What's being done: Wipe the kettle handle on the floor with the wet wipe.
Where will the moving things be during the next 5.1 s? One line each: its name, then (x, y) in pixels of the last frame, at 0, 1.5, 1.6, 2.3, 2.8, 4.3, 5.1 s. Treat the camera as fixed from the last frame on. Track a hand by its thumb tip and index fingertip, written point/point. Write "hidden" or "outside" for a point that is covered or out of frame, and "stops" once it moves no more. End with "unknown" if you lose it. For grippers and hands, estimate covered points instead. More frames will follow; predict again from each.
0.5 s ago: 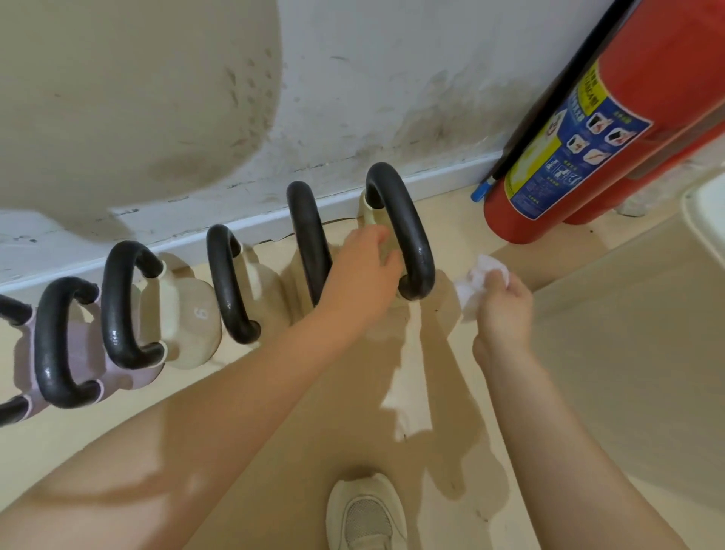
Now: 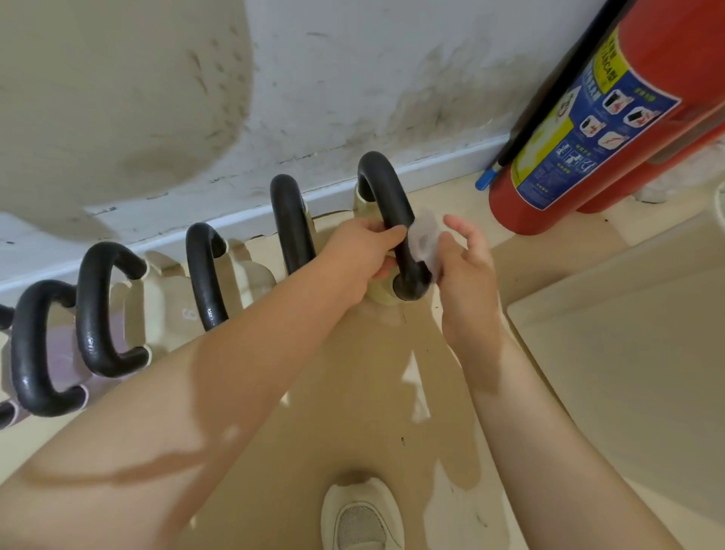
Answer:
white wet wipe: (424, 238) (391, 203) (370, 194) (370, 203) (369, 210) (404, 242) (389, 280)
left hand: (403, 227)/(399, 223) (410, 218)/(400, 201) (409, 218)/(400, 194) (400, 230)/(400, 228) (362, 214)/(354, 205) (362, 185)/(392, 214) (363, 178)/(397, 217)
right hand: (444, 231)/(428, 224) (397, 218)/(388, 184) (383, 203)/(372, 176) (367, 144)/(362, 168) (357, 184)/(369, 195) (397, 254)/(403, 220) (420, 275)/(423, 231)

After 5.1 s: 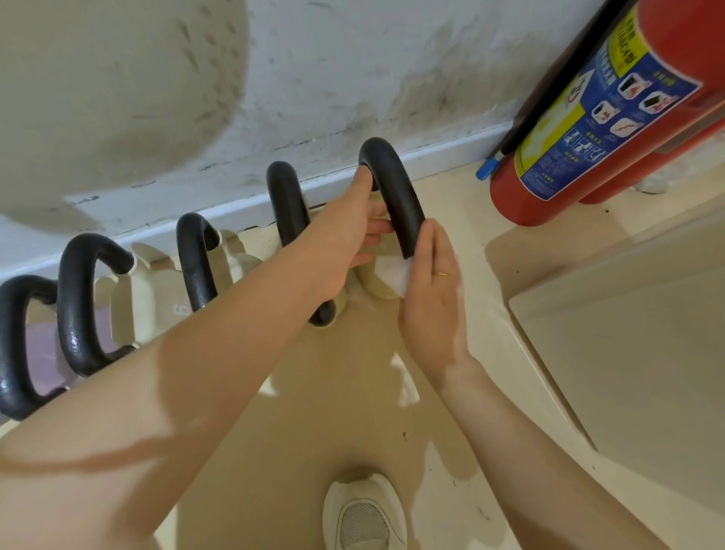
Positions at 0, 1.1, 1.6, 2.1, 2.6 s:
white wet wipe: (393, 273) (421, 196) (441, 267) (392, 240) hidden
left hand: (368, 166)/(402, 207) (380, 175)/(396, 201) (402, 166)/(417, 206) (389, 183)/(394, 211) (646, 229)/(662, 205)
right hand: (426, 269)/(429, 222) (427, 188)/(387, 203) (438, 282)/(417, 270) (421, 277)/(391, 256) outside

